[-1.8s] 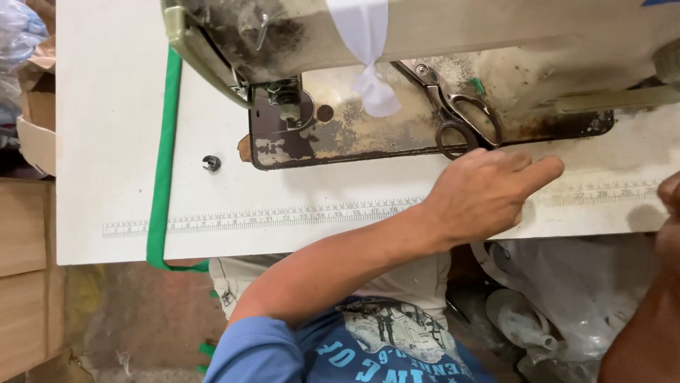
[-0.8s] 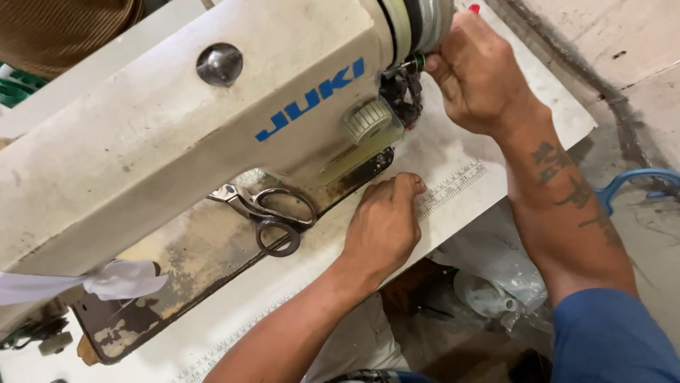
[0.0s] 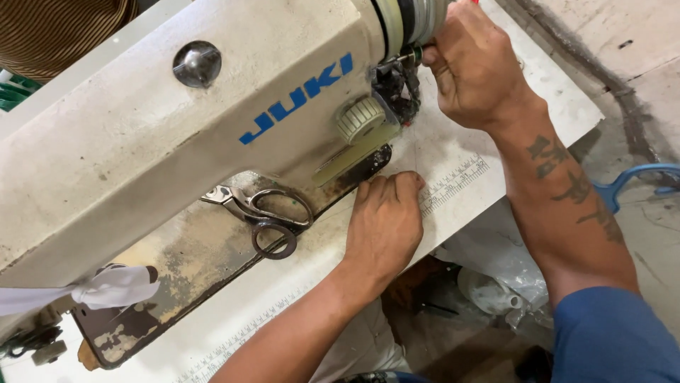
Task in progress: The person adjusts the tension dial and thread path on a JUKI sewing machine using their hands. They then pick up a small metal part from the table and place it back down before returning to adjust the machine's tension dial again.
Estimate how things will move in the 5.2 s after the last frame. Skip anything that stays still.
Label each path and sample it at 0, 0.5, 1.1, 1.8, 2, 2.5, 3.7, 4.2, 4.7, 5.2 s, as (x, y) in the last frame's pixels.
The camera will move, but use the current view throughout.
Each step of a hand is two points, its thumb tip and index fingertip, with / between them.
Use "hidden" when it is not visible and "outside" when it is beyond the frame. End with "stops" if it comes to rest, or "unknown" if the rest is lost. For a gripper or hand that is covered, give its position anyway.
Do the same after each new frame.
green-thread bobbin on a thin metal rod: (416, 55) (417, 52) (406, 58) (446, 79) (431, 62) (428, 56) (420, 53) (423, 50) (426, 48) (430, 46)
right hand: (431, 42)/(432, 49) (430, 45)/(426, 49) (411, 53)/(417, 59) (449, 66)/(438, 66) (435, 66)/(443, 66) (434, 54)/(449, 55) (430, 49)/(435, 51) (460, 43)/(455, 46) unknown

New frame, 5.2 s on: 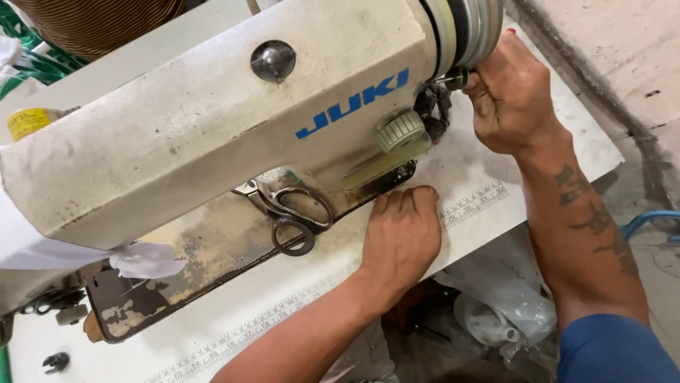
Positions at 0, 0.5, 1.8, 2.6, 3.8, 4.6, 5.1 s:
right hand: (472, 70)/(459, 67) (469, 70)/(456, 68) (470, 69)/(459, 75) (473, 69)/(463, 81) (468, 67)/(459, 76) unknown

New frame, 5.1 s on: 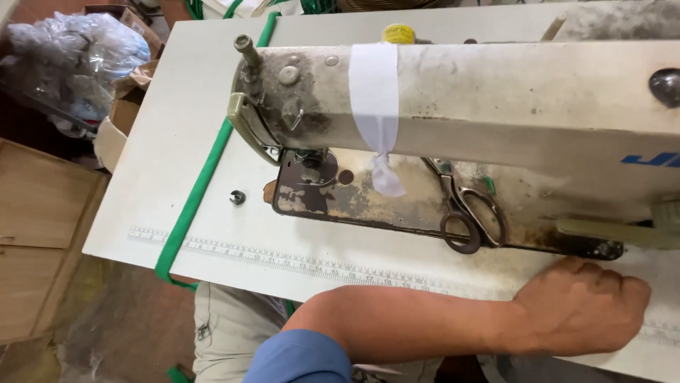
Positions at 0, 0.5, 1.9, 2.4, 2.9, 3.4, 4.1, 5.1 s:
left hand: (618, 300)/(613, 301) (621, 307)/(614, 305) (624, 294)/(618, 302) (628, 296)/(616, 302) (636, 299)/(615, 301) (628, 294)/(619, 305) stops

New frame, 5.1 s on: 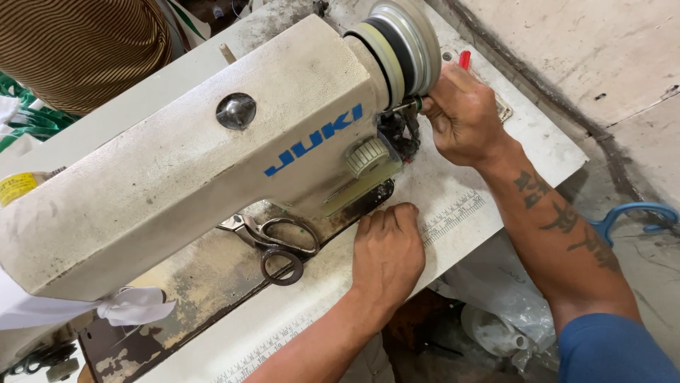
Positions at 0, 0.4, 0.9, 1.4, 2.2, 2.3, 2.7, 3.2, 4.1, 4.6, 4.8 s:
right hand: (424, 93)/(412, 87) (424, 93)/(414, 94) (425, 92)/(410, 89) (434, 90)/(419, 72) (424, 95)/(421, 98) (422, 96)/(419, 101) (418, 95)/(419, 105) (417, 94)/(420, 105) (427, 92)/(418, 100) stops

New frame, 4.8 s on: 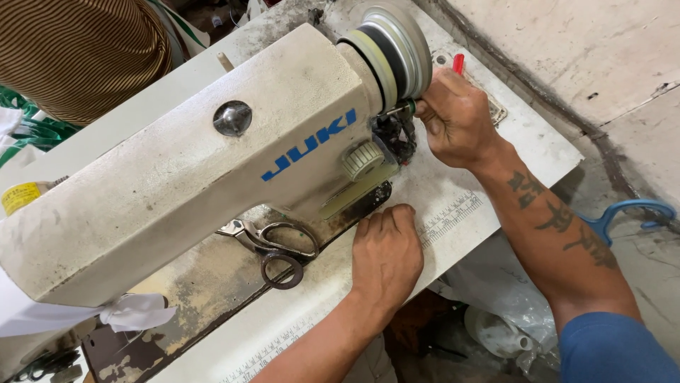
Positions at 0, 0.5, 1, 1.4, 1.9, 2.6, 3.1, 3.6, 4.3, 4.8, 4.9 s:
left hand: (399, 217)/(404, 221) (405, 213)/(404, 222) (400, 217)/(402, 222) (396, 226)/(401, 225) (397, 220)/(403, 225) (397, 222)/(403, 224) (398, 218)/(404, 225) (395, 223)/(404, 215) (401, 209)/(399, 200) (403, 203)/(402, 219) (395, 218)/(399, 196)

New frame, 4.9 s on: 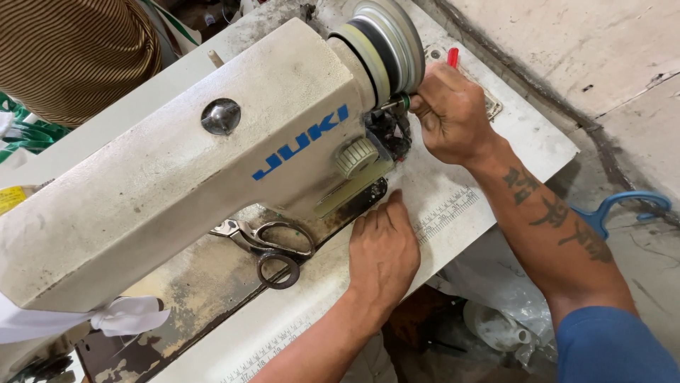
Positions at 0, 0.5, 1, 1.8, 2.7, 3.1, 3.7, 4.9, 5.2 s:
left hand: (391, 215)/(394, 193) (392, 212)/(395, 194) (389, 219)/(393, 192) (394, 211)/(394, 196) (392, 211)/(392, 189) (396, 217)/(388, 175) (398, 220)/(395, 180) (390, 219)/(387, 180) (389, 219)/(386, 179)

